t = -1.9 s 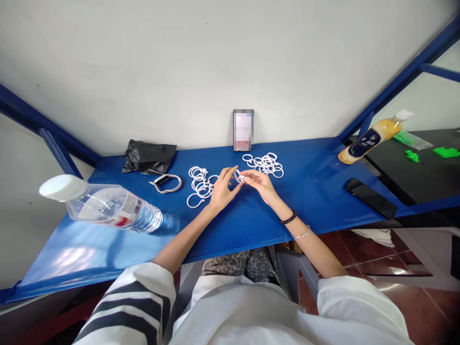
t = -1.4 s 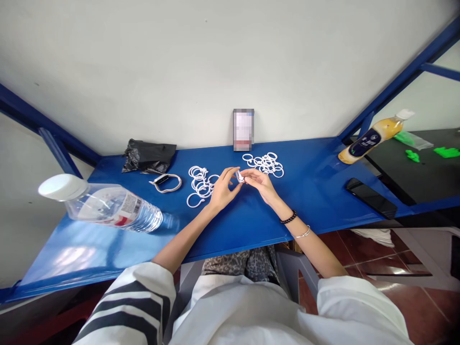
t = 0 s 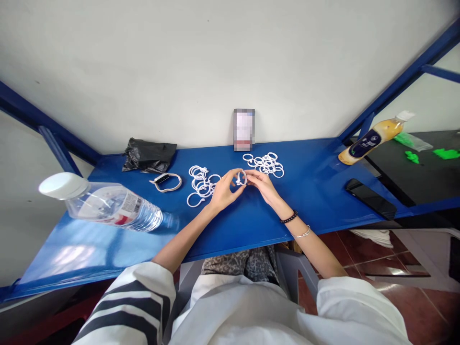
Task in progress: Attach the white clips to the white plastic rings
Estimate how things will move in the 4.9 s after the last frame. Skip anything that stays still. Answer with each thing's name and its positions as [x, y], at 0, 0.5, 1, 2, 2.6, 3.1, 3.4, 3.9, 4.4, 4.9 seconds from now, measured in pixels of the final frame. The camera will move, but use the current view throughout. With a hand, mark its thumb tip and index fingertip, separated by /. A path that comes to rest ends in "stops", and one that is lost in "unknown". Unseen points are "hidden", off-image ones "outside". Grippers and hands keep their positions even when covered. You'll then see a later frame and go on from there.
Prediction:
left hand: [244, 185]/[243, 171] [244, 183]/[241, 170] [242, 183]/[241, 168] [238, 174]/[234, 173] [239, 176]/[236, 176] [241, 181]/[239, 169] [241, 182]/[239, 170] [240, 182]/[240, 170] [239, 175]/[240, 179] [242, 179]/[242, 181]

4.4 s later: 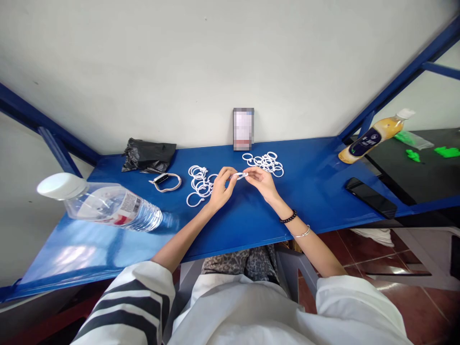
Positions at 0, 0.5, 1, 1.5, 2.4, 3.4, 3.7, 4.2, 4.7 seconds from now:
right hand: [244, 176]/[244, 172] [245, 176]/[246, 170] [245, 175]/[246, 170] [245, 175]/[246, 170] [244, 176]/[243, 171] [246, 173]/[244, 170] [246, 171]/[243, 173] [244, 175]/[243, 179] [241, 180]/[241, 181]

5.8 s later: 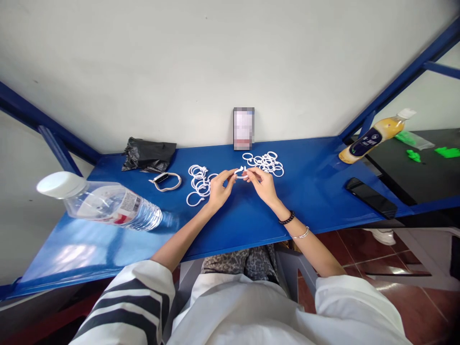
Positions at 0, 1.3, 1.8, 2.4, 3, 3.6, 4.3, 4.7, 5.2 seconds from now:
white plastic ring with clip: [240, 173] [239, 173] [239, 175] [241, 177] [242, 178] [245, 177] [243, 180] stops
left hand: [237, 175]/[240, 171] [239, 176]/[240, 169] [237, 175]/[236, 175] [236, 175]/[235, 180] [238, 176]/[236, 182] [242, 176]/[242, 183] [243, 178]/[239, 183] [241, 181]/[242, 185] [243, 182]/[242, 187]
right hand: [247, 172]/[242, 173] [244, 174]/[242, 177] [241, 179]/[240, 179] [240, 182]/[238, 170] [240, 181]/[237, 172] [242, 177]/[242, 175] [245, 177]/[242, 177] [244, 180]/[241, 176] [243, 182]/[240, 177]

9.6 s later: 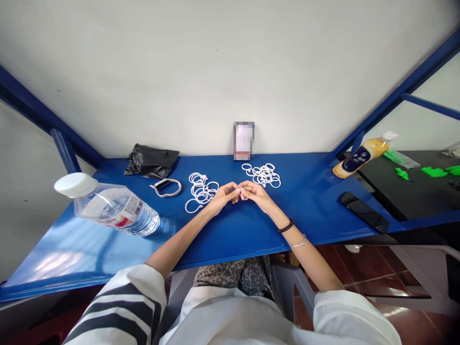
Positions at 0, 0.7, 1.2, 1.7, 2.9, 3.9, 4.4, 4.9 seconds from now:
left hand: [242, 189]/[239, 193] [243, 190]/[241, 196] [241, 187]/[239, 200] [242, 187]/[243, 197] [241, 193]/[242, 202] [241, 191]/[241, 200] [239, 190]/[236, 201] [241, 192]/[241, 200]

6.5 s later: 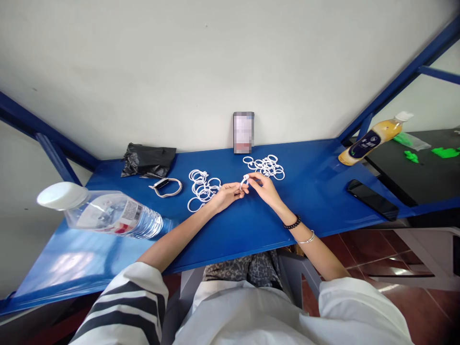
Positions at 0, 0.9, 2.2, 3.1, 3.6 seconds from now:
left hand: [241, 185]/[247, 187] [243, 186]/[245, 182] [247, 190]/[246, 194] [247, 189]/[241, 190] [247, 188]/[238, 173]

